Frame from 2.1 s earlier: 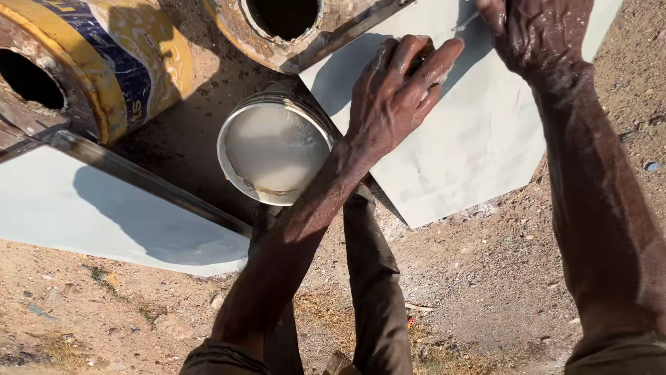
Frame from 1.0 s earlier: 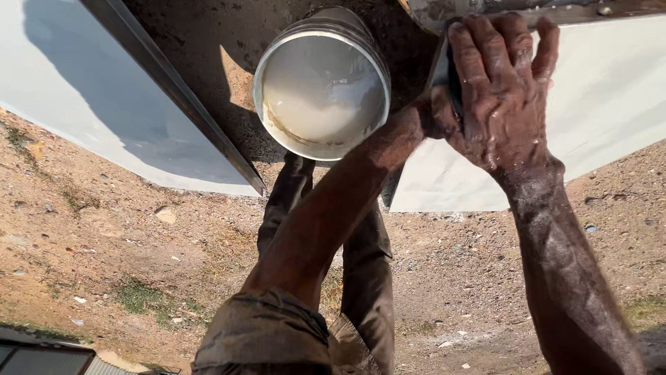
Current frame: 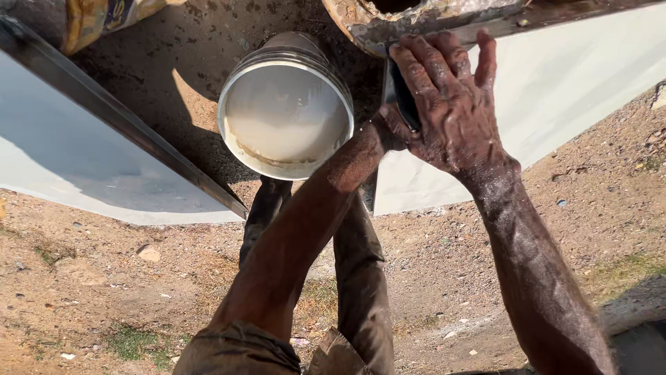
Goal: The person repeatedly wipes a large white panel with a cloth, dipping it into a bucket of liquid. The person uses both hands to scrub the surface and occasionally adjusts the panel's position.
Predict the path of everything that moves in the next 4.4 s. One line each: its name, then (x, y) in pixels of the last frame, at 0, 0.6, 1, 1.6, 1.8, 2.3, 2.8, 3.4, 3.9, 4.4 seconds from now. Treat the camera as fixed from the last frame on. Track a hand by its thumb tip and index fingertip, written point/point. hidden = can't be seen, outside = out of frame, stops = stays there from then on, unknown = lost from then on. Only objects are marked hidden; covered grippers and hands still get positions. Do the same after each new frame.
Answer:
black sanding pad: (404, 94) (573, 50) (624, 40) outside (639, 42) outside outside outside outside (619, 41)
left hand: (441, 90)/(455, 100) (437, 118)/(456, 99) (451, 120)/(469, 99) (461, 113)/(472, 99) (462, 112)/(472, 101) (461, 110)/(472, 100) (470, 111)/(484, 101) (474, 106)/(485, 100) (466, 106)/(461, 101) (458, 116)/(473, 93)
right hand: (402, 100)/(425, 41) (547, 75)/(577, 13) (629, 43)/outside outside (648, 48)/outside outside unknown

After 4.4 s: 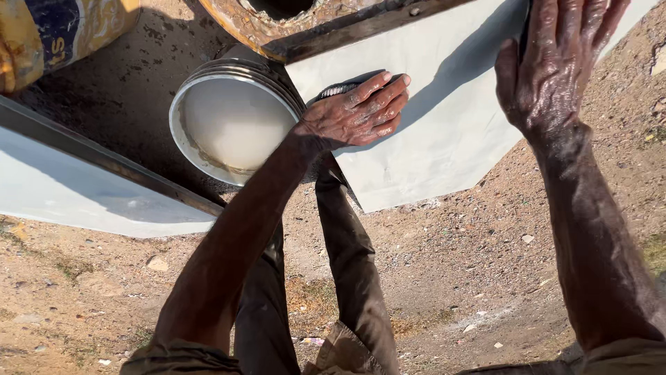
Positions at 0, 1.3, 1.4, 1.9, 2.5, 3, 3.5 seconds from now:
black and white striped cloth: (338, 92) (349, 100) (347, 102) (333, 109) (337, 105) (345, 103) hidden
black sanding pad: (526, 29) (458, 48) (451, 50) (458, 49) (468, 47) (420, 55) (294, 101)
left hand: (387, 117)/(395, 94) (384, 123)/(392, 103) (383, 127)/(391, 107) (368, 116)/(382, 115) (375, 127)/(387, 114) (369, 120)/(386, 113) (347, 117)/(383, 107)

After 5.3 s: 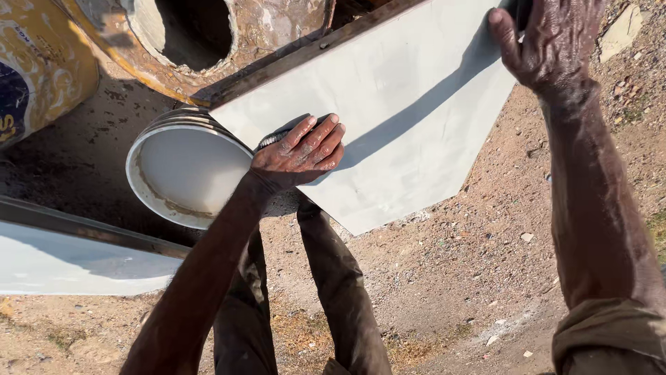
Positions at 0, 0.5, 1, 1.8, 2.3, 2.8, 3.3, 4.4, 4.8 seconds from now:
black and white striped cloth: (276, 138) (283, 131) (301, 120) (269, 143) (270, 143) (280, 135) (290, 128) (198, 196) (320, 171)
black sanding pad: (521, 17) hidden hidden (414, 55) (491, 22) (214, 111) (281, 119) (233, 177) (395, 111)
left hand: (334, 148)/(330, 136) (325, 168)/(344, 145) (331, 147)/(345, 121) (321, 156)/(325, 143) (327, 151)/(330, 142) (301, 141)/(322, 127) (301, 130)/(323, 117) (204, 176)/(211, 164) (329, 187)/(335, 157)

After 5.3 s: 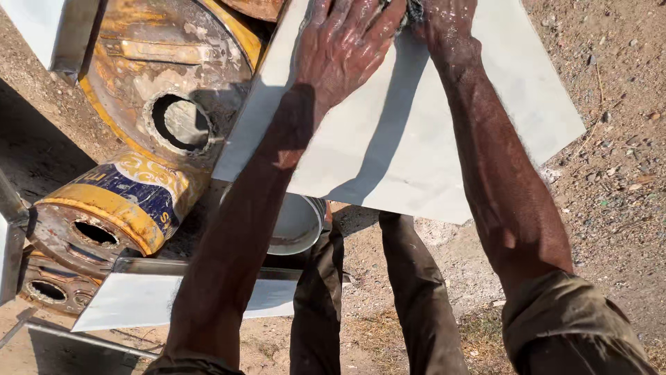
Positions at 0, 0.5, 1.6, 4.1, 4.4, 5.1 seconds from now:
black and white striped cloth: (401, 12) (381, 42) (382, 40) (425, 103) (426, 103) (431, 101)
black sanding pad: (417, 10) outside (534, 55) hidden (530, 147) (517, 118)
left hand: (381, 35)/(397, 2) (382, 58)/(391, 24) (381, 49)/(391, 26) (431, 119)/(430, 106) (428, 119)/(431, 105) (429, 107)/(444, 101)
right hand: (424, 2)/outside outside (518, 40)/(538, 18) unknown

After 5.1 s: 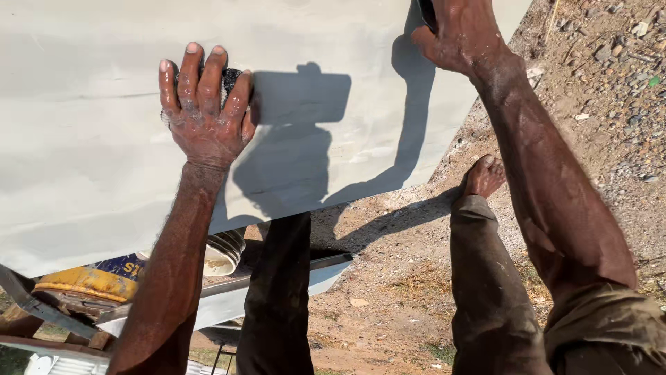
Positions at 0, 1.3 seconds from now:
black and white striped cloth: (224, 83) (61, 102)
left hand: (232, 89)/(242, 73) (86, 118)/(62, 100)
right hand: (424, 31)/(434, 4) outside

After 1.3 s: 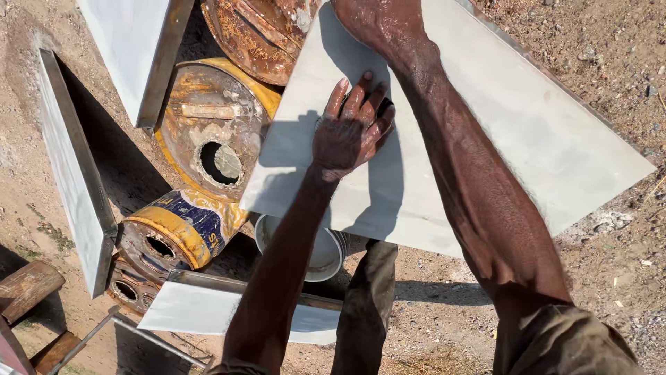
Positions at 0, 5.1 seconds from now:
black and white striped cloth: (381, 106) (510, 137)
left hand: (384, 122)/(387, 106) (526, 158)/(540, 156)
right hand: (372, 12)/(383, 7) (574, 208)/(588, 214)

